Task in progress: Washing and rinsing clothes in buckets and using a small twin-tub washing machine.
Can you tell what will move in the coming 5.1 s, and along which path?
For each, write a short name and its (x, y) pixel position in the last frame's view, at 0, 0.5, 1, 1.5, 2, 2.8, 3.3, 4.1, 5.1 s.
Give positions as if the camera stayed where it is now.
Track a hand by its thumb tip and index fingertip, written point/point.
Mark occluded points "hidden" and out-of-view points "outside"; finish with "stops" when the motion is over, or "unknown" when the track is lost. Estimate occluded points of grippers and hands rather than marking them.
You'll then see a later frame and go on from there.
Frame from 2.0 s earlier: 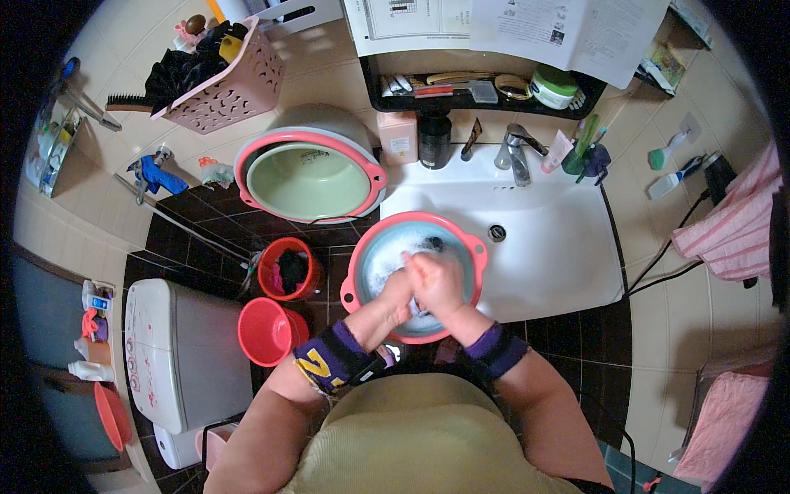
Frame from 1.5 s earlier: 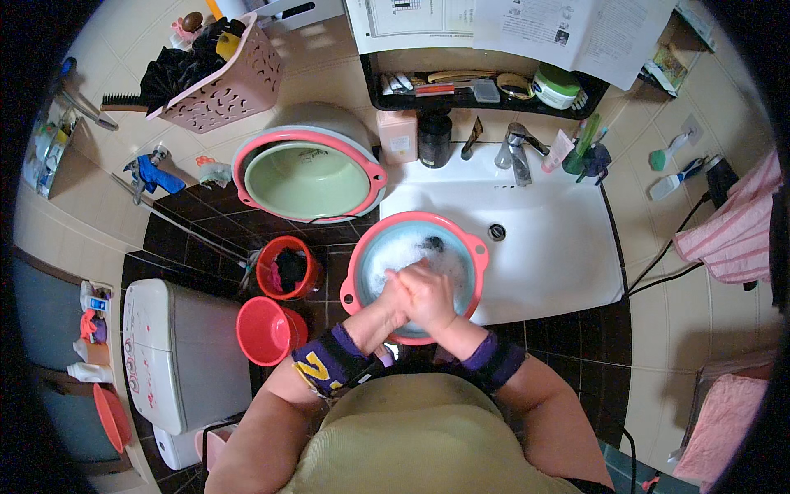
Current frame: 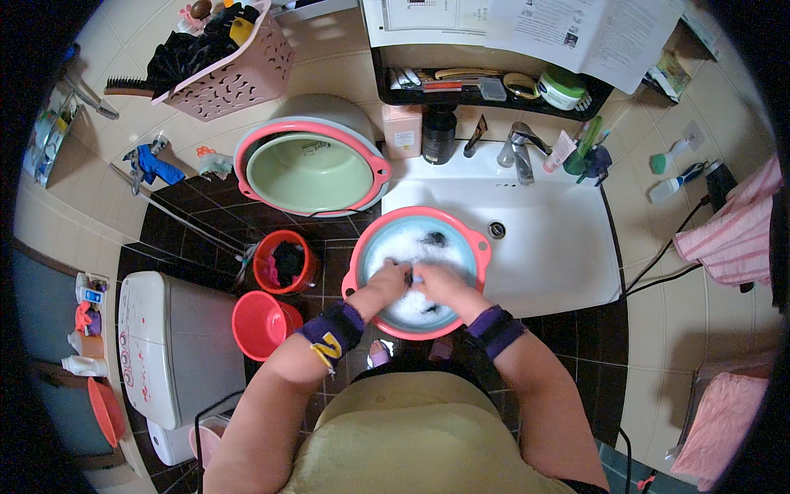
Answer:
black and gray sock: (434, 238) (434, 238) (432, 239) (429, 239) (424, 260) (422, 258) (421, 257) hidden (416, 265)
left hand: (407, 278)/(409, 268) (400, 273)/(398, 268) (403, 254)/(413, 255) (409, 255)/(411, 262) (399, 293)/(402, 264) (410, 239)/(424, 244) (411, 249)/(413, 258) (415, 253)/(427, 257) (412, 258)/(414, 257)
right hand: (416, 275)/(416, 273) (428, 277)/(428, 274) (395, 268)/(398, 269) (425, 250)/(431, 249) (429, 246)/(435, 244) (416, 249)/(416, 255) (441, 235)/(439, 248) (409, 248)/(418, 261) (432, 250)/(428, 248)

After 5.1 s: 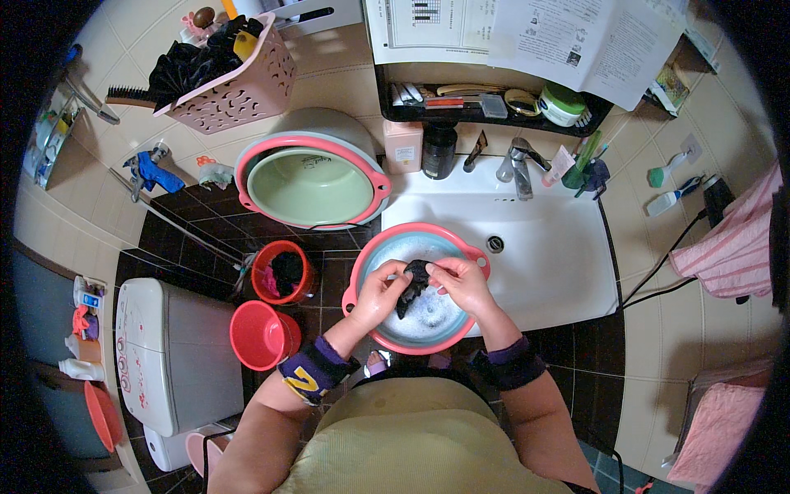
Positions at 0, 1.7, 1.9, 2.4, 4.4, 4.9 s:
black and gray sock: (413, 282) (422, 300) (421, 298) (415, 298) hidden hidden
left hand: (409, 274)/(411, 273) (426, 259)/(439, 265) (423, 263)/(435, 269) (417, 263)/(429, 271) (413, 263)/(425, 268) (419, 266)/(429, 276)
right hand: (429, 266)/(425, 264) (421, 255)/(428, 268) (411, 260)/(421, 272) (409, 260)/(418, 270) (401, 268)/(404, 274) (413, 263)/(417, 273)

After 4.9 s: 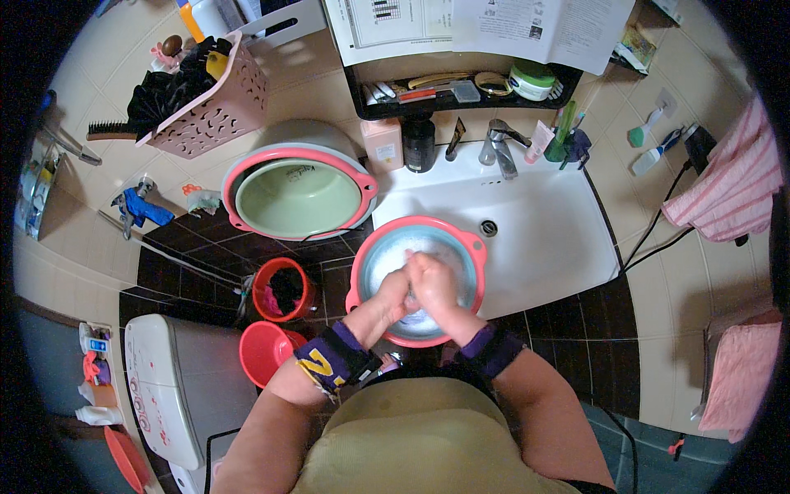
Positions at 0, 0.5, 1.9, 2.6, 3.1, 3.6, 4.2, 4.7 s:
light blue sock: (417, 320) (417, 320) (417, 320) (417, 320) (414, 278) (410, 269) hidden hidden
black and gray sock: hidden (425, 269) (430, 270) (416, 253) stops
black and gray sock: hidden hidden hidden hidden hidden (414, 285) (427, 263) (413, 291)
left hand: (420, 258)/(431, 266) (410, 263)/(413, 272) (410, 249)/(417, 259) (398, 298)/(402, 292) (387, 253)/(390, 246) (405, 283)/(402, 270) (422, 284)/(417, 264) (408, 258)/(423, 262)
right hand: (414, 254)/(419, 264) (437, 253)/(434, 253) (438, 243)/(444, 256) (446, 298)/(446, 296) (438, 302)/(439, 293) (427, 273)/(427, 264) (435, 261)/(430, 250) (402, 283)/(410, 282)

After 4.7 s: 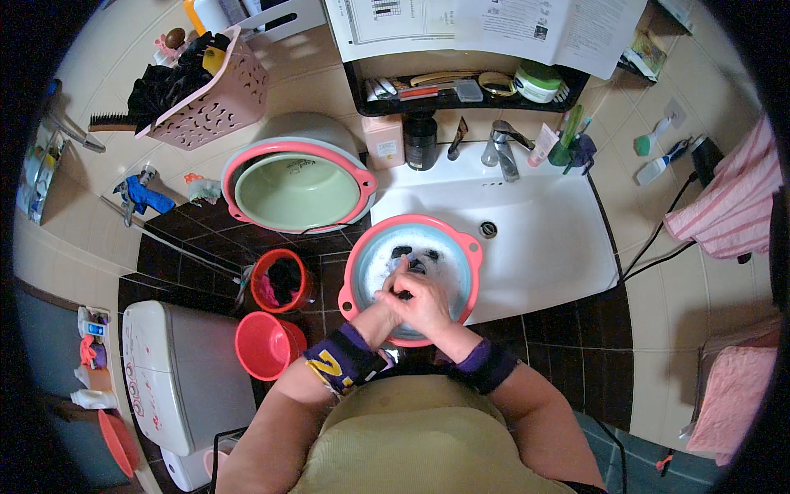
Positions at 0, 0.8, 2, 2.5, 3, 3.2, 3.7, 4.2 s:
black and gray sock: (407, 289) (417, 279) hidden (418, 273) (411, 269) (420, 264) hidden hidden
left hand: (405, 255)/(419, 261) (411, 255)/(421, 266) (412, 261)/(422, 269) (395, 265)/(385, 264) (385, 258)/(388, 245) (394, 264)/(400, 247) (412, 259)/(423, 265) (417, 264)/(426, 269)
right hand: (395, 280)/(404, 280) (424, 252)/(432, 258) (401, 268)/(411, 280) (441, 268)/(446, 268) (428, 286)/(429, 268) (434, 277)/(436, 262) (409, 268)/(423, 276) (398, 271)/(406, 278)

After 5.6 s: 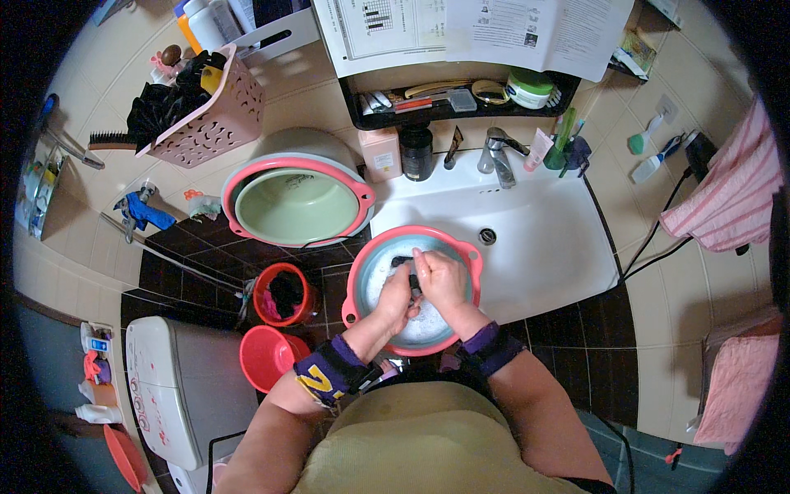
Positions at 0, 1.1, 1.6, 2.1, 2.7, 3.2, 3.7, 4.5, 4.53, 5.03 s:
black and gray sock: (413, 283) hidden hidden hidden (397, 289) (409, 271) (404, 264) (405, 286) stops
left hand: (403, 260)/(419, 275) (398, 262)/(406, 265) (403, 267)/(413, 272) (407, 272)/(417, 276) (396, 263)/(405, 276) (399, 243)/(406, 240) (385, 243)/(396, 259) (395, 256)/(404, 274) (399, 261)/(404, 276) (493, 215)/(497, 225)
right hand: (406, 263)/(413, 272) (385, 292)/(395, 292) (389, 272)/(399, 284) (394, 272)/(399, 279) (414, 260)/(417, 271) (421, 272)/(412, 264) (462, 256)/(456, 255) (463, 248)/(459, 246) (466, 244)/(462, 242) (523, 168)/(510, 175)

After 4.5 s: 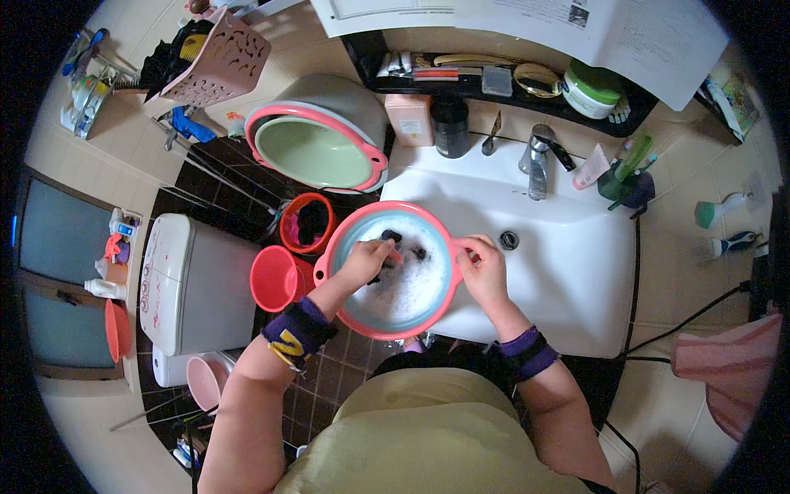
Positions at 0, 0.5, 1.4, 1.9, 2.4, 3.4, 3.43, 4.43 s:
left hand: (392, 236)/(394, 252) (516, 226)/(517, 237) (510, 201)/(521, 204) (510, 199)/(523, 206) (536, 199)/(536, 214) (540, 209)/(540, 209) (546, 214)/(543, 213) (525, 202)/(537, 205)
right hand: (465, 246)/(461, 242) (572, 187)/(556, 188) (531, 200)/(524, 204) (520, 211)/(514, 207) (510, 231)/(516, 206) (530, 201)/(517, 204) (533, 200)/(519, 203) (522, 206)/(515, 208)

